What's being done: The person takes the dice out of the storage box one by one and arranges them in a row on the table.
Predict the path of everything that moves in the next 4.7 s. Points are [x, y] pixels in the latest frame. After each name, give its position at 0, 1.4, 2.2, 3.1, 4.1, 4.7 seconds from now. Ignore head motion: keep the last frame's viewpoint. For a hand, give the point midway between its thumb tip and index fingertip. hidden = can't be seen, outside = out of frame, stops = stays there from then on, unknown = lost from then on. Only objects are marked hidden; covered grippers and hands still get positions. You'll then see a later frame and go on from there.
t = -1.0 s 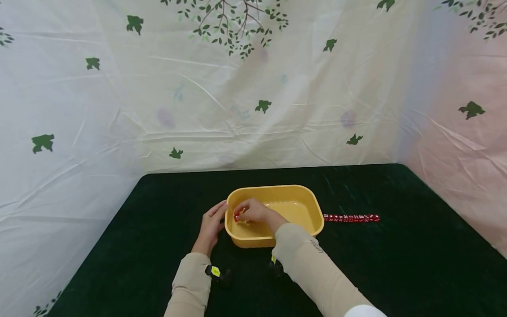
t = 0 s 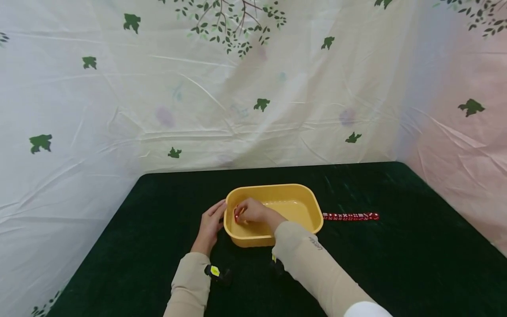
red die with white dots: [237, 217] [265, 183] [302, 170] [351, 172] [380, 198] [381, 212]
right hand: [237, 218] [265, 184] [301, 170] [352, 171] [382, 197] [382, 209]

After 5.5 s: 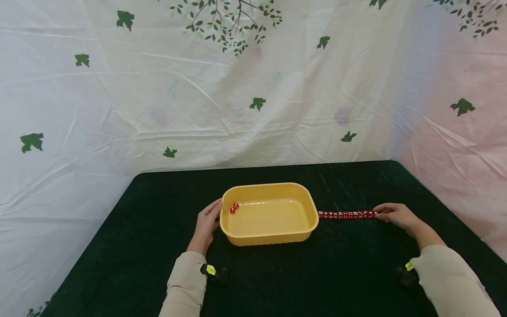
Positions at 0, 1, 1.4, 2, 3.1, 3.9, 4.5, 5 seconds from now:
right hand: [375, 212] [375, 186] [365, 173] [332, 162] [273, 172] [247, 189] [239, 198] [236, 203]

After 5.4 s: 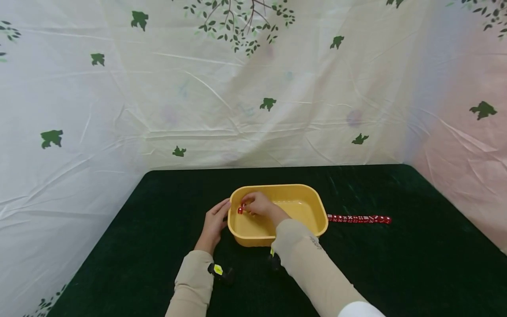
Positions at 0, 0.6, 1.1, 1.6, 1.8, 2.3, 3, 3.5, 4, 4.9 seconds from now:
red die with white dots: [244, 206] [245, 206] [245, 206] [245, 206] [248, 202] [256, 192] [273, 177] [300, 169] [323, 170] [376, 191]
right hand: [243, 206] [245, 208] [245, 210] [246, 208] [248, 205] [256, 194] [273, 178] [298, 170] [323, 171] [377, 190]

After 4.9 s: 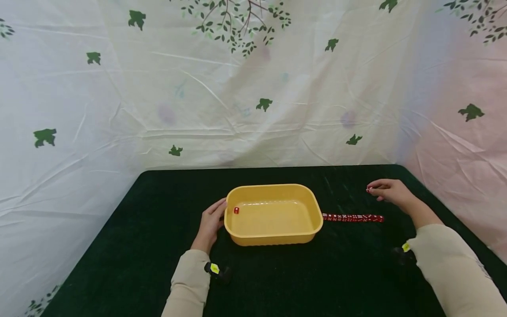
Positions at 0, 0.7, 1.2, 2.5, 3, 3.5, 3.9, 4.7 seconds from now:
red die with white dots: [368, 189] [385, 211] [386, 216] stops
right hand: [370, 188] [386, 210] [385, 216] [369, 184] [338, 164] [305, 162] [285, 166] [255, 186]

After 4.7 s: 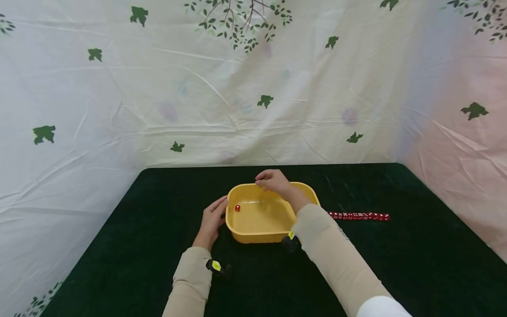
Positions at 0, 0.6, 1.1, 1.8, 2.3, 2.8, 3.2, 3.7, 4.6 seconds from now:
red die with white dots: [238, 208] [238, 208] [238, 208] [237, 206] [237, 207] [237, 207] [239, 205] [245, 194] [273, 174]
right hand: [257, 182] [244, 191] [239, 197] [238, 204] [237, 207] [237, 206] [239, 204] [245, 194] [275, 174]

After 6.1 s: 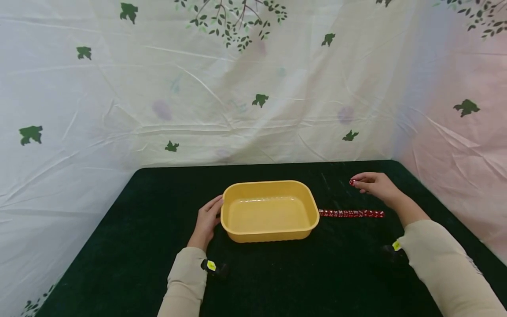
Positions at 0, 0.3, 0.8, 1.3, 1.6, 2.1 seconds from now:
red die with white dots: [352, 182] [366, 188] [381, 199] [386, 208] [386, 210] hidden
right hand: [354, 180] [367, 186] [383, 197] [387, 206] [387, 208] unknown

